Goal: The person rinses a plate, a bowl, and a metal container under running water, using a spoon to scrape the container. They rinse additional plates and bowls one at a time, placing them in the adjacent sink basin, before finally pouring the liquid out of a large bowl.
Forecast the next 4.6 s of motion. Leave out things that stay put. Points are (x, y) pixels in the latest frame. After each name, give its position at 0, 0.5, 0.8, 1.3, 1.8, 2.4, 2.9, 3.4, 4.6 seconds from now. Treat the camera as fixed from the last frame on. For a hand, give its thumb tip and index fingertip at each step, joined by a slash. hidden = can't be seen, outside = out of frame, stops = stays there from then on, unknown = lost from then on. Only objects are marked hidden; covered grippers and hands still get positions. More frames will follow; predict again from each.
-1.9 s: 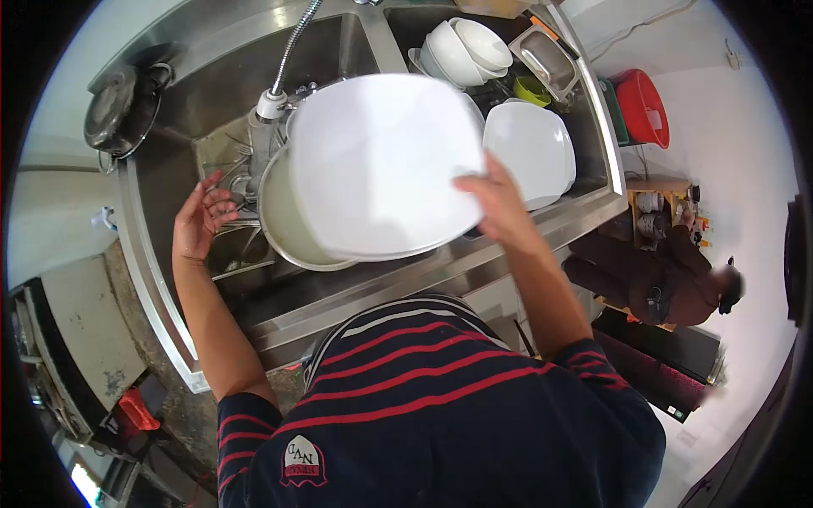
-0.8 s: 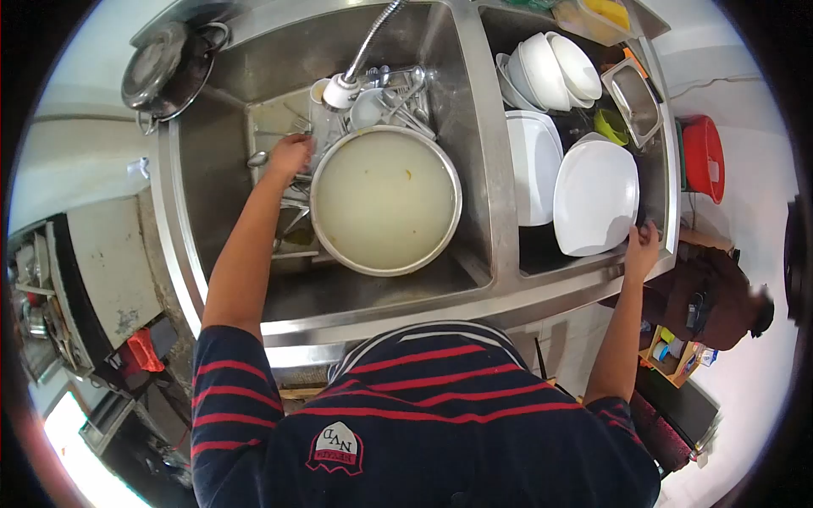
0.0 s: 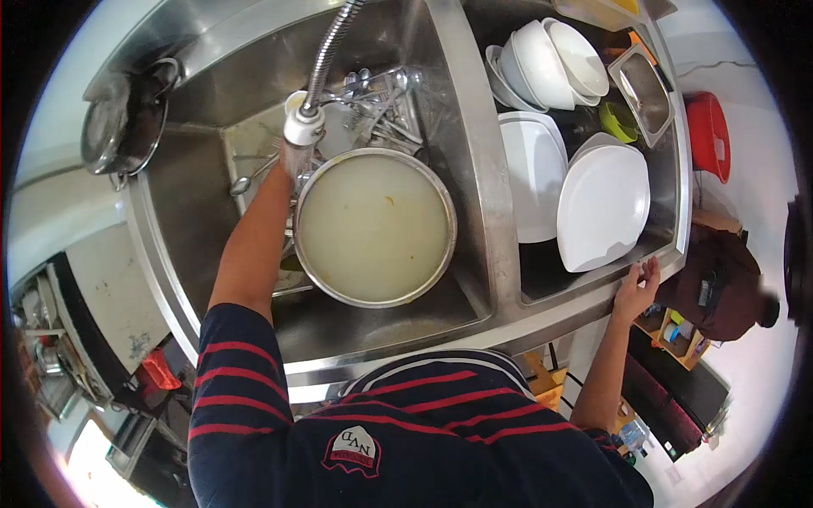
small white bowl: (305, 141) (272, 155) (302, 166) (344, 148) (274, 202) (357, 306) (629, 98) (592, 61) hidden
large metal bowl: (375, 227) (375, 227) (375, 227) (375, 227) (375, 227) (375, 227) (375, 227) (375, 227) (353, 220)
left hand: (321, 124)/(319, 125) (245, 154)/(251, 146) (265, 160)/(278, 155) (311, 144)/(309, 128) (246, 201)/(240, 186) (315, 302)/(303, 272) (292, 279)/(288, 254) (225, 307)/(224, 298) (291, 202)/(290, 189)
right hand: (637, 262)/(652, 255) (639, 263)/(652, 256) (640, 264)/(651, 256) (643, 266)/(653, 259) (644, 269)/(655, 262) (419, 290)/(410, 266) (645, 117)/(642, 109) (605, 65)/(606, 70) (582, 294)/(597, 279)

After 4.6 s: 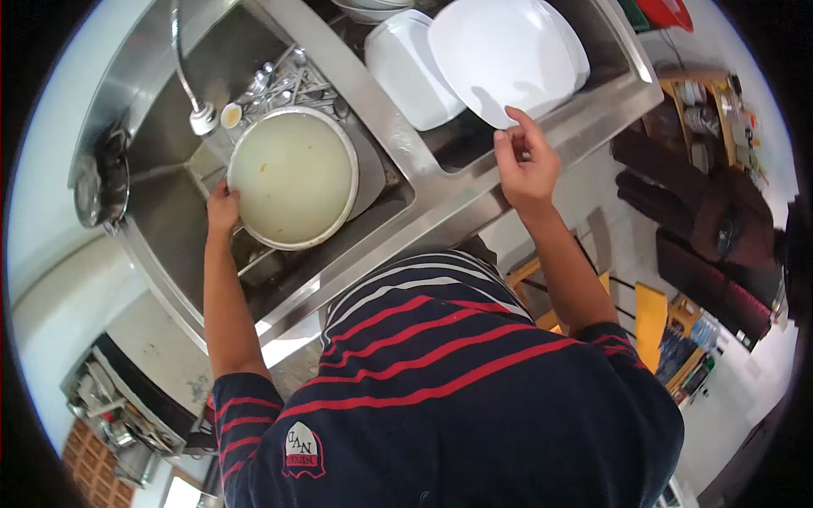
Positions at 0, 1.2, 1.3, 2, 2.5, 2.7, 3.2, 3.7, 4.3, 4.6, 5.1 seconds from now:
large metal bowl: (292, 178) (292, 179) (290, 181) (297, 178) (296, 174) (297, 175) (297, 174) (295, 174) (300, 170) stops
left hand: (237, 185)/(236, 177) (251, 226)/(258, 225) (251, 224)/(260, 225) (238, 223)/(247, 224) (237, 219)/(247, 219) (232, 219)/(245, 220) (228, 223)/(242, 224) (221, 225)/(235, 228) (224, 226)/(235, 230) stops
right hand: (500, 131)/(508, 108) (344, 152)/(332, 135) (310, 150)/(300, 128) (310, 122)/(309, 109) (306, 122)/(305, 113) (305, 121)/(306, 111) (306, 119)/(309, 109) (295, 116)/(301, 104) (288, 103)/(298, 101) (288, 96)/(298, 93) (277, 96)/(291, 93)

